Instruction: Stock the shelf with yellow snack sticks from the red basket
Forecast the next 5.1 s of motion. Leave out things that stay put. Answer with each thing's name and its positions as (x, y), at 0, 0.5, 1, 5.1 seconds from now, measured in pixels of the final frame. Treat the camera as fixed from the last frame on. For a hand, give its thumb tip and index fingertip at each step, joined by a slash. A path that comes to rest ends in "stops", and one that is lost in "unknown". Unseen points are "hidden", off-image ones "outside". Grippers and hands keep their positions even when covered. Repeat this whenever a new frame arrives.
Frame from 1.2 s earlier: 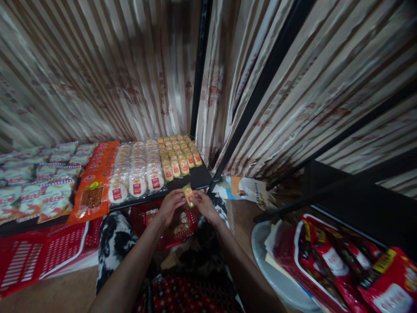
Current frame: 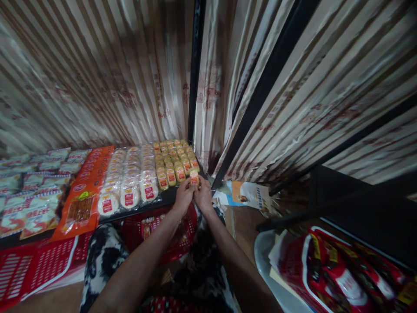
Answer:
right hand: (196, 185)/(196, 175) (197, 181)/(195, 172) (194, 180)/(192, 172) (163, 224)/(166, 221)

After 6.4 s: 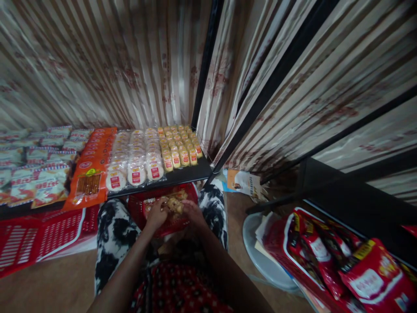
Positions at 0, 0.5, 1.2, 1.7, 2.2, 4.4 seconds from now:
yellow snack stick pack: (175, 205) (179, 204) (182, 201) (184, 201) (184, 195) (202, 153)
left hand: (166, 206)/(168, 200) (173, 205)/(171, 203) (172, 198)/(173, 200) (178, 202)/(177, 200) (185, 202)/(181, 197) unknown
right hand: (181, 207)/(182, 202) (186, 205)/(186, 201) (189, 206)/(189, 193) (189, 202)/(190, 187) (189, 196)/(192, 189) (203, 164)/(204, 154)

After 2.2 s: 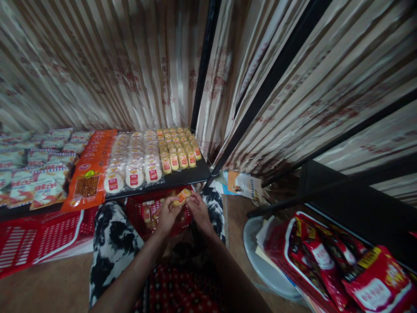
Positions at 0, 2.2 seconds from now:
yellow snack stick pack: (182, 198) (201, 156)
right hand: (187, 199)/(190, 192) (202, 167)/(203, 156)

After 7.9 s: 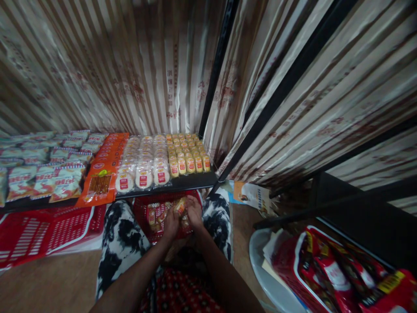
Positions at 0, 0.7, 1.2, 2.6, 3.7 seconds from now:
yellow snack stick pack: (181, 206) (186, 200) (192, 190) (176, 173) (176, 174)
left hand: (175, 211)/(175, 206) (180, 205)/(183, 201) (187, 197)/(187, 193) (174, 183)/(173, 175) (174, 185)/(174, 176)
right hand: (187, 200)/(186, 197) (188, 205)/(189, 200) (195, 194)/(196, 188) (178, 176)/(179, 173) (180, 181)/(180, 177)

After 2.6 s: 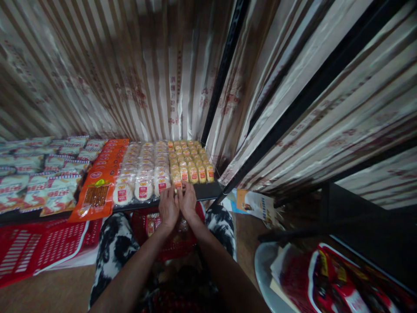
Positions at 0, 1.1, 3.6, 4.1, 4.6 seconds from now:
left hand: (176, 195)/(175, 186) (175, 198)/(176, 187) (172, 229)/(171, 227) (169, 224)/(170, 224) (172, 223)/(173, 224)
right hand: (180, 188)/(180, 184) (182, 193)/(181, 189) (172, 227)/(169, 224) (173, 222)/(172, 221) (179, 221)/(179, 222)

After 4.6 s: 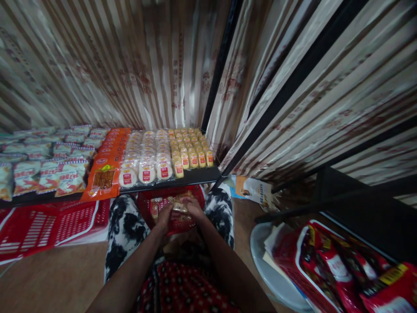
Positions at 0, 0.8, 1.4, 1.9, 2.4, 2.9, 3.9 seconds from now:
yellow snack stick pack: (180, 207) (186, 203) (187, 200) (189, 197) (192, 183) (190, 170) (187, 167)
left hand: (175, 203)/(176, 204) (184, 208)/(182, 201) (186, 205)/(185, 200) (188, 200)/(189, 201) (187, 190)/(187, 183) (184, 184)/(187, 174) (179, 183)/(184, 174)
right hand: (181, 202)/(181, 202) (190, 196)/(188, 195) (194, 188)/(192, 189) (192, 196)/(191, 193) (193, 184)/(195, 178) (192, 170)/(193, 166) (189, 172)/(188, 171)

